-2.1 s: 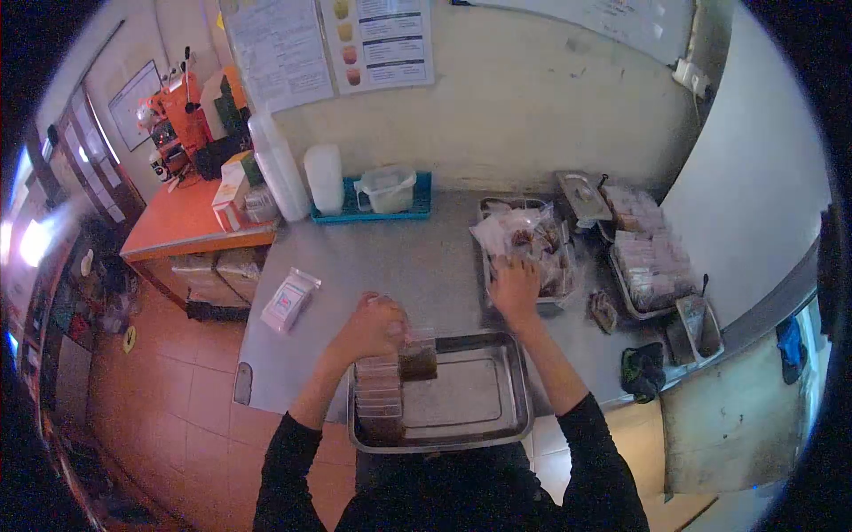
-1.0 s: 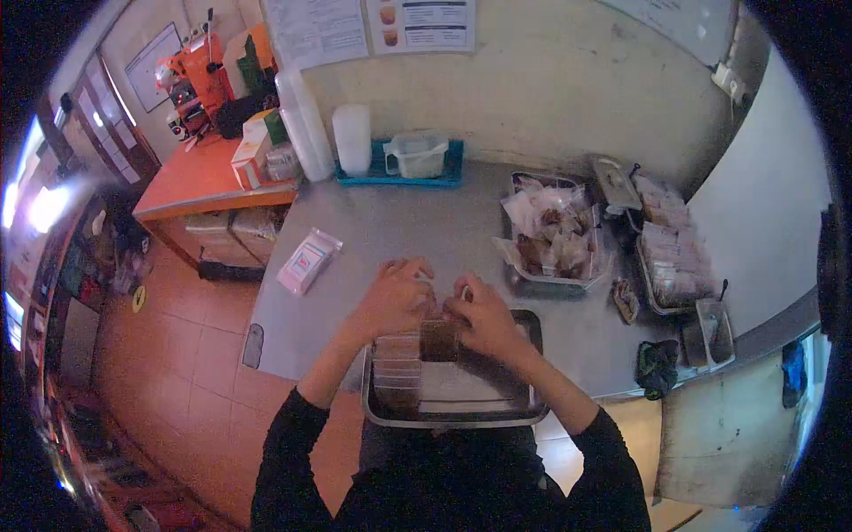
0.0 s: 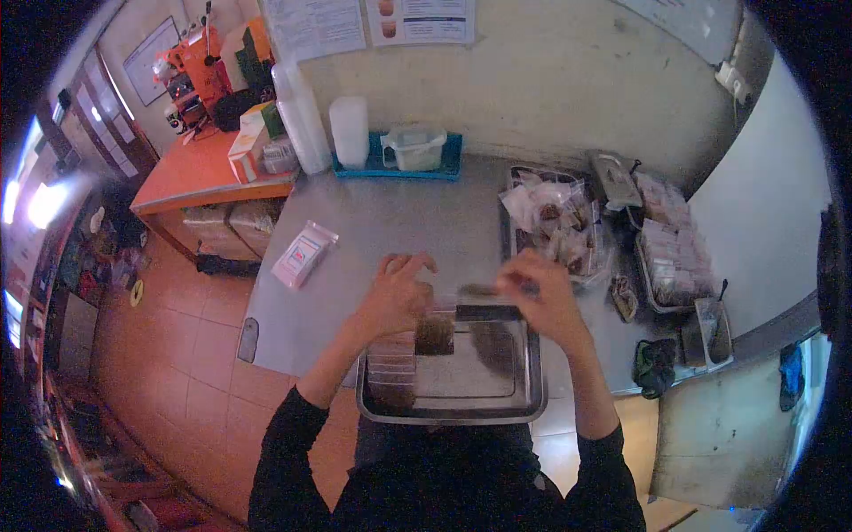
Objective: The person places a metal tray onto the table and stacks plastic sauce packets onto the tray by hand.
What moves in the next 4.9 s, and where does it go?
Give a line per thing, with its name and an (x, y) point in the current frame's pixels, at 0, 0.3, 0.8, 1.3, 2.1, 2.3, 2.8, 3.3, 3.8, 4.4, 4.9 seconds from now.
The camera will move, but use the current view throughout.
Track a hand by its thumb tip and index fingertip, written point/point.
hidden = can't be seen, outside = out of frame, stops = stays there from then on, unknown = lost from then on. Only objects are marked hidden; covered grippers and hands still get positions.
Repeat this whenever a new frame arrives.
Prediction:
clear packet of brown sauce: (482, 290) (437, 333) (434, 336) (436, 339) (436, 339) (436, 339) hidden hidden hidden hidden hidden
clear packet of brown sauce: hidden hidden hidden hidden (534, 202) (502, 251) (437, 337) (434, 344) (435, 349) (435, 349) hidden
clear packet of brown sauce: hidden hidden hidden hidden hidden hidden hidden hidden hidden (523, 202) (431, 348)
left hand: (423, 309)/(424, 303) (421, 309)/(420, 304) (428, 314)/(426, 305) (431, 316)/(426, 310) (428, 318)/(425, 309) (425, 321)/(425, 308) (425, 319)/(423, 309) (427, 326)/(432, 317) (422, 330)/(424, 320) stops
right hand: (500, 288)/(503, 280) (446, 342)/(447, 333) (441, 322)/(446, 313) (531, 266)/(536, 255) (533, 204)/(531, 192) (515, 245)/(523, 240) (445, 332)/(448, 321) (447, 331)/(450, 319) (487, 248)/(484, 229) (525, 202)/(524, 195) (438, 368)/(436, 357)

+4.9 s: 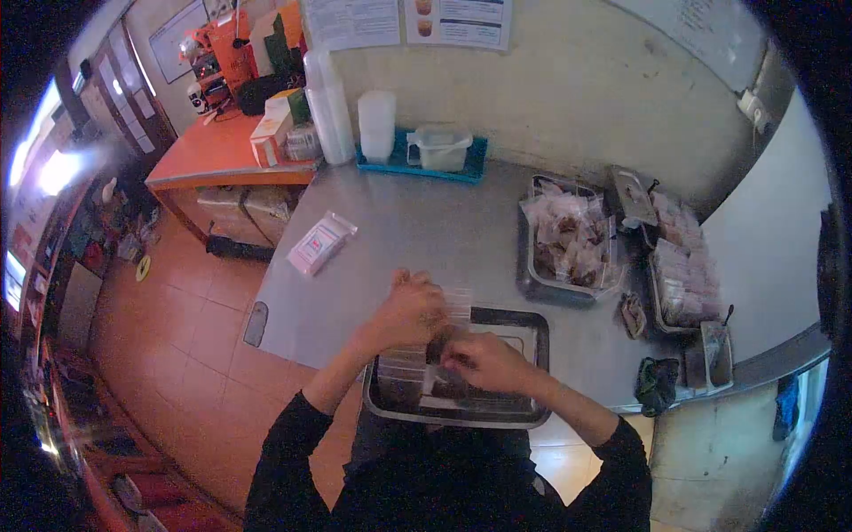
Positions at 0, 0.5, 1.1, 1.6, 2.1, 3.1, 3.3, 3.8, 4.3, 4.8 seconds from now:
clear packet of brown sauce: hidden hidden (533, 204) (531, 238) (446, 355) (446, 359) (446, 359) (446, 359) hidden hidden
clear packet of brown sauce: hidden hidden hidden hidden hidden hidden (569, 209) (516, 296) (444, 357) (447, 358)
left hand: (439, 324)/(434, 317) (433, 336)/(436, 320) (442, 329)/(432, 320) (439, 326)/(433, 319) (433, 330)/(429, 318) (439, 334)/(439, 322) (437, 336)/(435, 324) (436, 332)/(433, 325) (435, 339)/(441, 328) (433, 345)/(442, 334)
right hand: (449, 368)/(447, 356) (452, 338)/(453, 314) (523, 210)/(522, 201) (539, 238)/(538, 231) (449, 354)/(447, 339) (506, 274)/(501, 263) (566, 203)/(567, 190) (535, 279)/(541, 273) (459, 354)/(453, 332) (456, 352)/(458, 329)

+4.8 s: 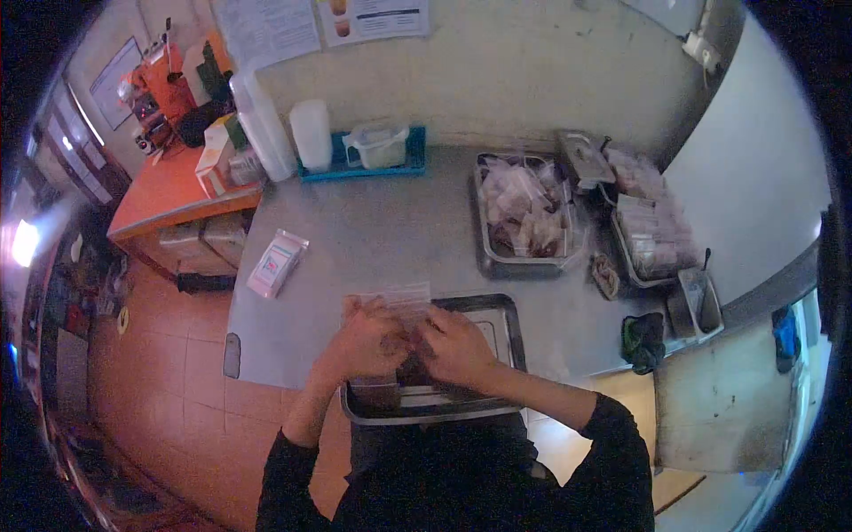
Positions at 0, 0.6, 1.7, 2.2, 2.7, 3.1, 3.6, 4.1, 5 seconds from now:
clear packet of brown sauce: hidden (569, 255) (416, 369) (416, 370) (418, 372) (416, 371) (416, 371) hidden hidden
clear packet of brown sauce: hidden hidden hidden hidden hidden (559, 247) (483, 299) (413, 380) (418, 377)
right hand: (423, 348)/(419, 325) (581, 259)/(574, 240) (429, 377)/(429, 368) (429, 352)/(431, 344) (436, 341)/(441, 332) (568, 248)/(579, 240) (515, 289)/(514, 280) (422, 373)/(423, 364) (488, 297)/(491, 282)

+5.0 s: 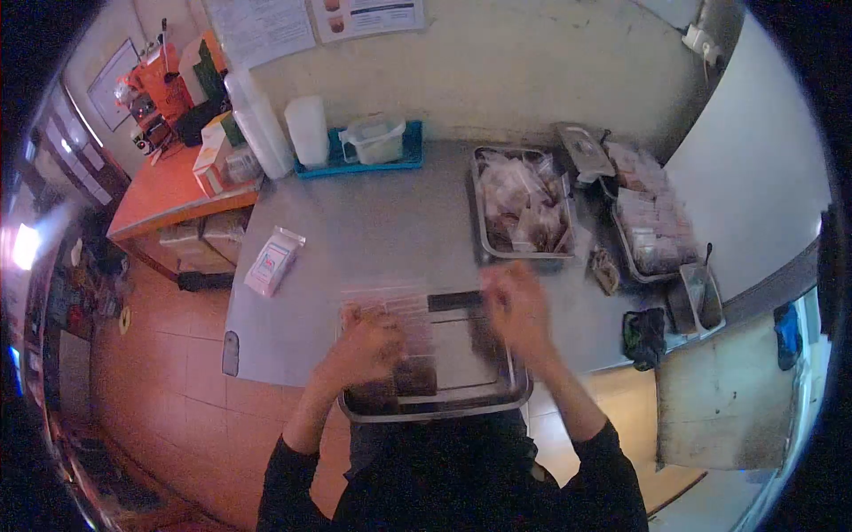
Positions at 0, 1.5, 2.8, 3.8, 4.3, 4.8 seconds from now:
clear packet of brown sauce: hidden hidden (551, 233) (454, 362) (406, 390) (409, 386)
left hand: (401, 359)/(404, 344) (402, 349)/(398, 340) (401, 369)/(408, 353) (400, 360)/(400, 352) (399, 360)/(403, 348) (381, 355)/(381, 347)
right hand: (485, 292)/(489, 277) (420, 380)/(422, 374) (552, 242)/(556, 240) (466, 340)/(466, 343) (411, 389)/(409, 382) (413, 369)/(417, 352)

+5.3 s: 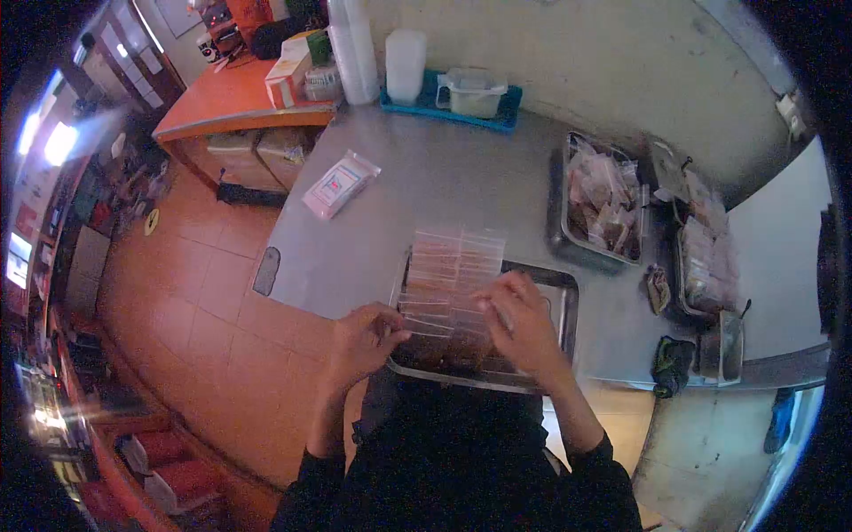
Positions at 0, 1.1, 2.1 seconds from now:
left hand: (403, 336)/(395, 321) (403, 330)/(387, 304) (430, 293)/(410, 254)
right hand: (487, 310)/(482, 298) (490, 326)/(501, 314) (497, 298)/(504, 273)

